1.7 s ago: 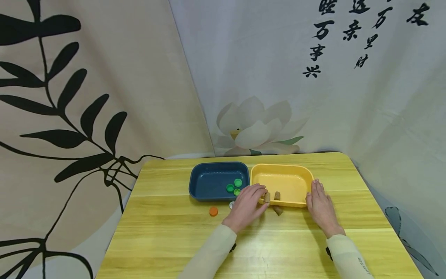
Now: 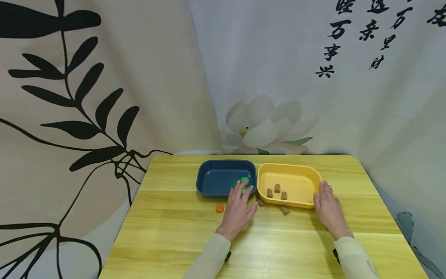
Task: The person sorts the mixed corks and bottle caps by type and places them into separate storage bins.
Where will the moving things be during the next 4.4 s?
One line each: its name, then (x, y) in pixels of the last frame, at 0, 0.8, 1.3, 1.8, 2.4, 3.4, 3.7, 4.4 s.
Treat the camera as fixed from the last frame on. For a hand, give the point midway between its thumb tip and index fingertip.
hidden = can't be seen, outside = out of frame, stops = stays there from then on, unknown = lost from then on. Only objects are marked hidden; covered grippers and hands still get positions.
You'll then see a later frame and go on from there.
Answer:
orange bottle cap: (220, 208) (220, 208) (220, 208) (219, 210) (216, 211) (220, 180) stops
left hand: (250, 194) (209, 207) (215, 208) (217, 210) (214, 210) (218, 180) (219, 178) (220, 177)
right hand: (314, 187) (265, 192) (249, 189) (247, 191) unknown

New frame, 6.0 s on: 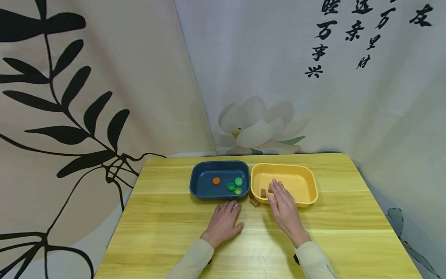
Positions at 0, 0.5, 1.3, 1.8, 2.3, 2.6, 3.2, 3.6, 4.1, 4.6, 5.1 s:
white bottle cap: (234, 205) (232, 207) (230, 217) (230, 220) (228, 222) (226, 223) (213, 207) (211, 191) (214, 183) (213, 184) (209, 181)
left hand: (237, 214) (234, 219) (230, 218) (227, 220) (225, 222) (223, 222) (211, 207) (209, 192) (211, 183) (210, 182) (218, 185)
right hand: (266, 190) (263, 191) (248, 189) (243, 188) (242, 190) stops

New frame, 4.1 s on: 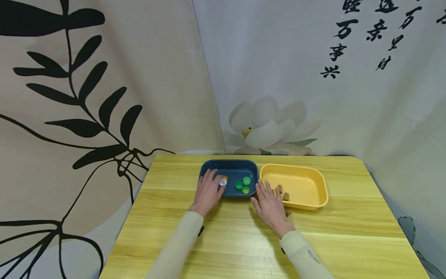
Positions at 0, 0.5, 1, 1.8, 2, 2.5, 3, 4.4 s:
white bottle cap: (223, 181) (221, 182) (218, 179) (211, 175) stops
brown cork: (263, 203) (263, 203) (263, 203) (263, 203) (263, 203) (263, 203) (264, 203) (266, 216)
left hand: (219, 182) (218, 181) (227, 184) (257, 209) (262, 215) (266, 216) (265, 213) (260, 214)

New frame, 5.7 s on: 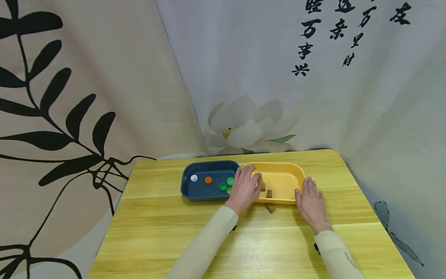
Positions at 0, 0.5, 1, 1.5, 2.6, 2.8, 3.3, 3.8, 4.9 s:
brown cork: (260, 181) (258, 178) (247, 181) stops
brown cork: (270, 208) (270, 208) (270, 208) (270, 208) (270, 209) (269, 210) (263, 218) (253, 220) (264, 213)
left hand: (256, 180) (255, 177) (247, 183) (244, 199) stops
right hand: (297, 184) (297, 184) (297, 184) (291, 189) (265, 212) (263, 213) (259, 218) (248, 220) (261, 214)

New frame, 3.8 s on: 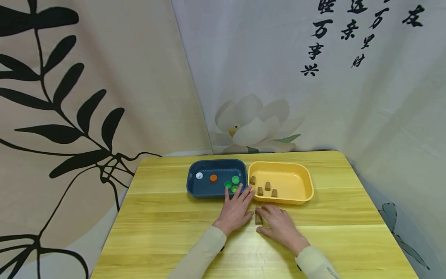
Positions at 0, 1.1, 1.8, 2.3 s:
brown cork: (259, 219) (269, 212) (279, 185) (278, 179)
right hand: (253, 218) (267, 212) (277, 187) (275, 181)

